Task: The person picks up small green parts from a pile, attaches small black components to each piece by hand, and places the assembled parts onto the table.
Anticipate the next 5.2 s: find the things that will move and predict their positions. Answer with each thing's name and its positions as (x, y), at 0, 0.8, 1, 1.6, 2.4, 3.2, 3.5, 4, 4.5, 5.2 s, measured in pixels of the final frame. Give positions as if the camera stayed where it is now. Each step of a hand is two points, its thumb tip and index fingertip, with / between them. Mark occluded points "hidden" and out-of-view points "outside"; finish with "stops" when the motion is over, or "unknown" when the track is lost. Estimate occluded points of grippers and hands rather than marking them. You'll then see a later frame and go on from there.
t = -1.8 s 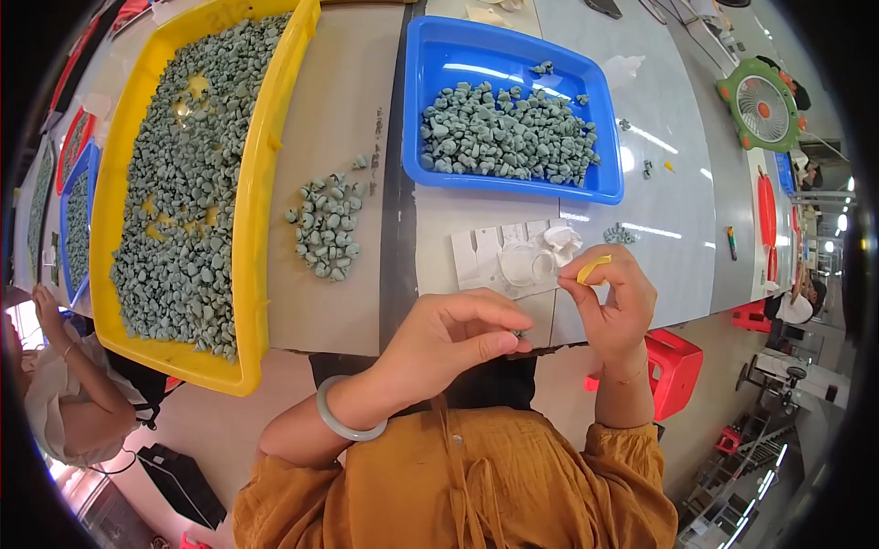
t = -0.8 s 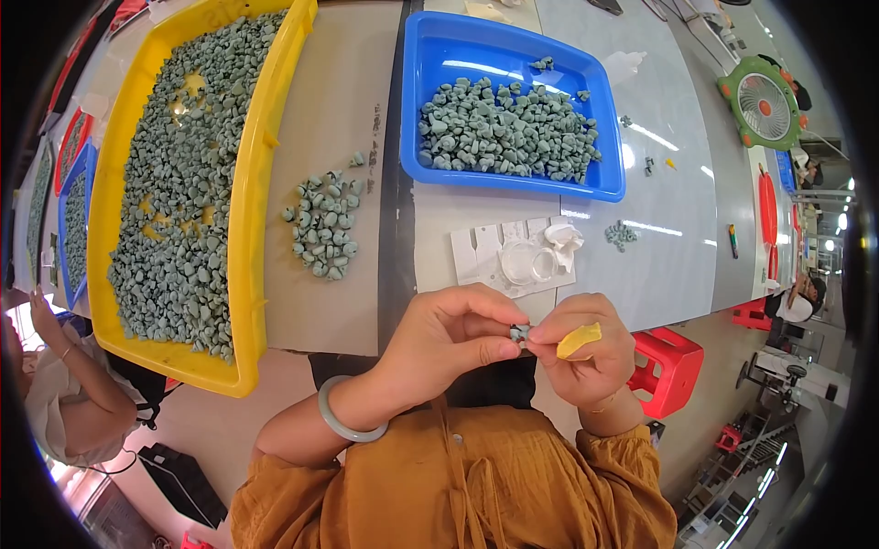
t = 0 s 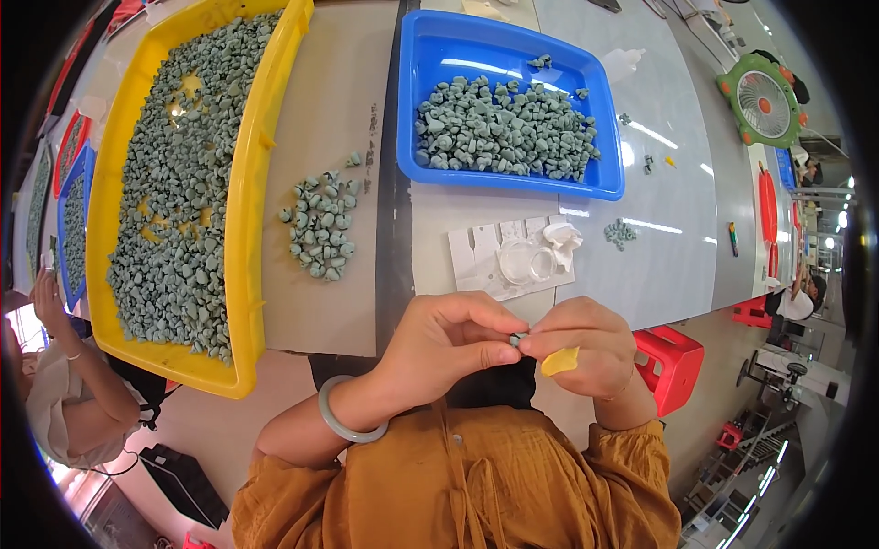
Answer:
small green plastic part: hidden hidden hidden (444, 321) hidden (513, 346) (521, 353) (507, 328) (498, 321) (495, 324)
left hand: (513, 355)/(519, 334) (359, 184)/(358, 169) (367, 186)/(373, 172) (441, 328)/(456, 310) (447, 337)/(461, 326) (498, 350)/(504, 346) (510, 363)/(514, 356) (504, 338)/(518, 331) (500, 332)/(512, 316) (495, 346)/(499, 315)
right hand: (525, 361)/(540, 366) (657, 183)/(677, 169) (632, 225)/(642, 218) (624, 228)/(634, 213) (630, 230)/(642, 217) (521, 343)/(531, 344) (520, 355)/(541, 352) (540, 333)/(567, 332) (569, 272)/(586, 277) (523, 334)/(551, 335)

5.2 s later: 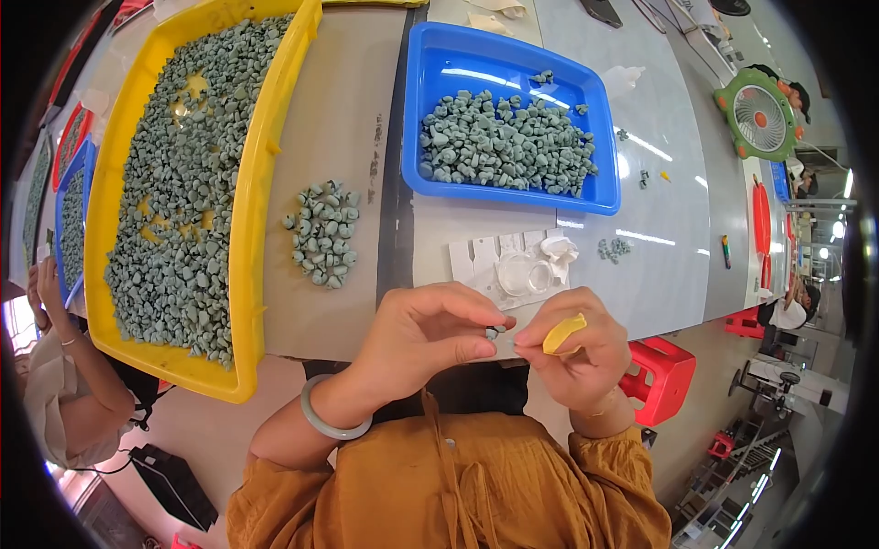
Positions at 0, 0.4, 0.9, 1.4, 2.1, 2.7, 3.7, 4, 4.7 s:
left hand: (491, 353)/(496, 323) (488, 356)/(494, 327) (491, 355)/(493, 311) (348, 270)/(344, 256) (464, 346)/(469, 344) (501, 339)/(510, 340) stops
right hand: (518, 342)/(546, 343) (505, 346)/(526, 354) (505, 346)/(525, 355) (615, 165)/(634, 145) (592, 261)/(606, 253) (517, 344)/(539, 361) (517, 339)/(549, 342) (541, 325)/(569, 329) (556, 313)/(584, 318)

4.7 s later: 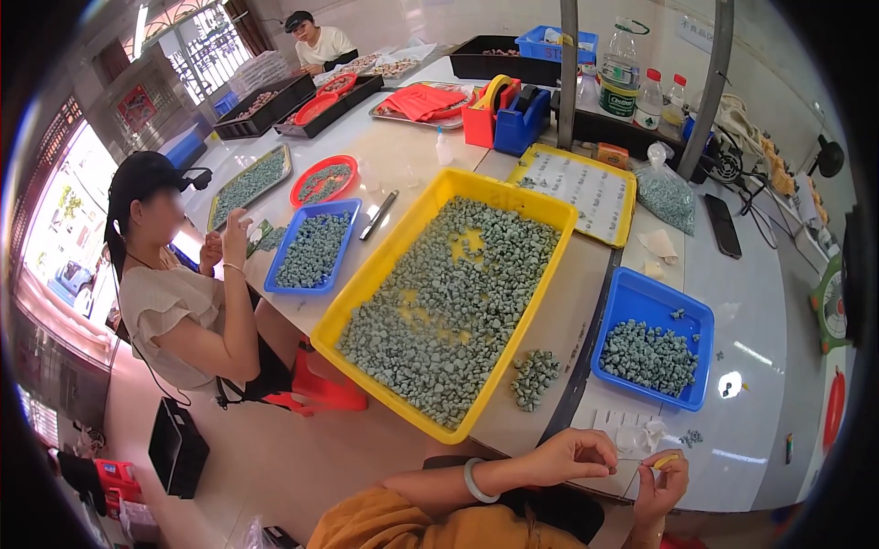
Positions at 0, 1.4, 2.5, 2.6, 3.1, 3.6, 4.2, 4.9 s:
left hand: (604, 476)/(609, 468) (597, 465)/(605, 452) (599, 465)/(606, 451) (602, 464)/(608, 449) (597, 468)/(602, 455) (597, 467)/(601, 455) (598, 467)/(614, 446) (595, 454)/(603, 447)
right hand: (640, 468)/(657, 472) (649, 453)/(653, 454) (619, 469)/(633, 471) (614, 469)/(625, 472) (606, 472)/(613, 473) (609, 473)/(614, 477) (682, 366)/(687, 354) outside

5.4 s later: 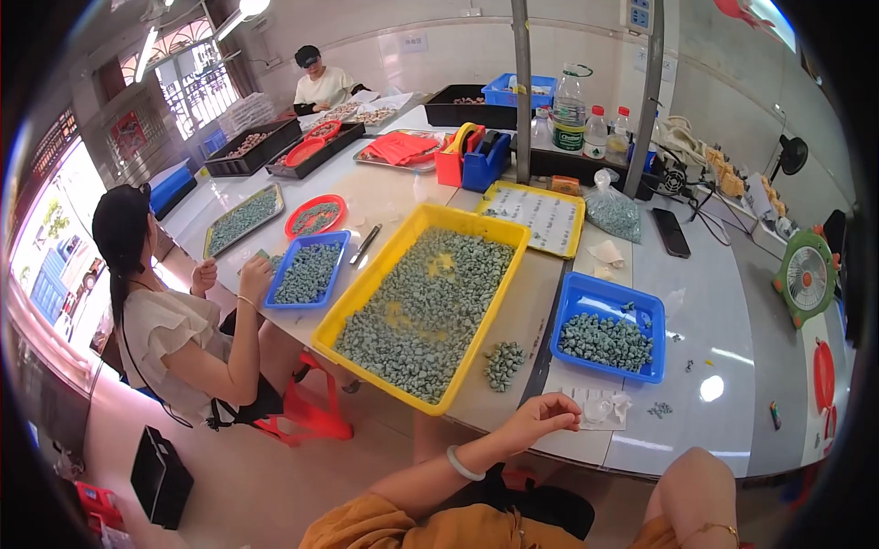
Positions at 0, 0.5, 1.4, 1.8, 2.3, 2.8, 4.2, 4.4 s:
right hand: outside (490, 515)/(478, 491) (451, 469)/(436, 468) (464, 446)/(457, 442) (444, 453)/(441, 454) (442, 454)/(439, 453) (570, 509)/(568, 499) (608, 505)/(606, 497)

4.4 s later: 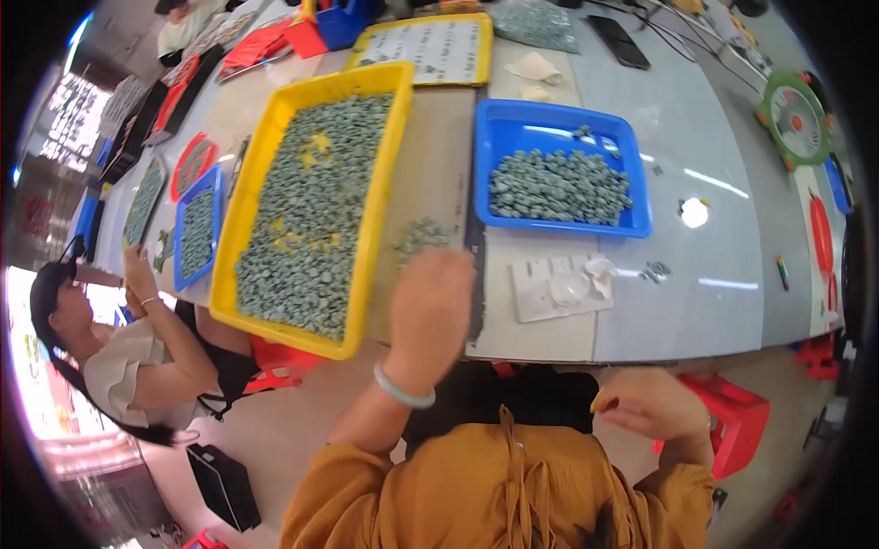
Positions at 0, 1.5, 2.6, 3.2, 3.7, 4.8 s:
small green plastic part: hidden (525, 346) hidden hidden hidden (536, 363)
left hand: (468, 282)/(466, 269) (521, 356)/(530, 345) (540, 378)/(541, 377) (540, 374)/(538, 372) (538, 376)/(537, 375) (539, 374)/(545, 368)
right hand: (609, 412)/(605, 402) (598, 342)/(609, 329) (550, 375)/(560, 357) (551, 371)/(565, 355) (548, 373)/(562, 357) (565, 365)/(579, 350)

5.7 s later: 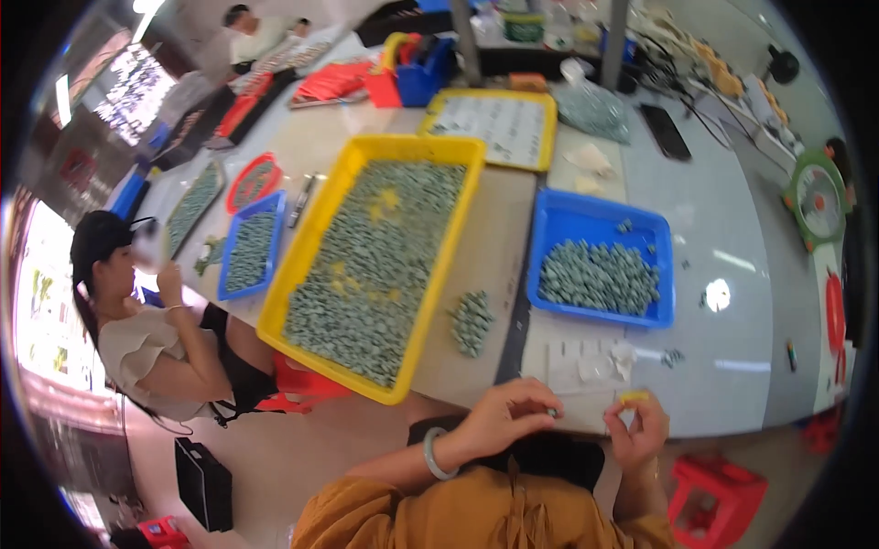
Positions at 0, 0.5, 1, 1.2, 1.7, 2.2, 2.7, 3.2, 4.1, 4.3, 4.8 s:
small green plastic part: (552, 413) (560, 389) (560, 390) (561, 391) (560, 395) (560, 399) (558, 402) (558, 407) hidden hidden hidden
left hand: (547, 422)/(558, 410) (557, 399)/(564, 384) (555, 400)/(563, 385) (557, 400)/(563, 386) (557, 406)/(561, 386) (557, 410)/(561, 392) (556, 415)/(560, 397) (554, 415)/(558, 403) (495, 297)/(498, 290) (499, 299)/(504, 291) (505, 307)/(515, 292)
right hand: (607, 414)/(620, 403) (618, 373)/(626, 363) (614, 373)/(621, 364) (614, 373)/(620, 365) (586, 402)/(598, 392) (570, 404)/(579, 397) (565, 411)/(570, 409) (567, 415)/(570, 408) (682, 366)/(690, 346) (676, 363)/(678, 346) (679, 361)/(681, 345)

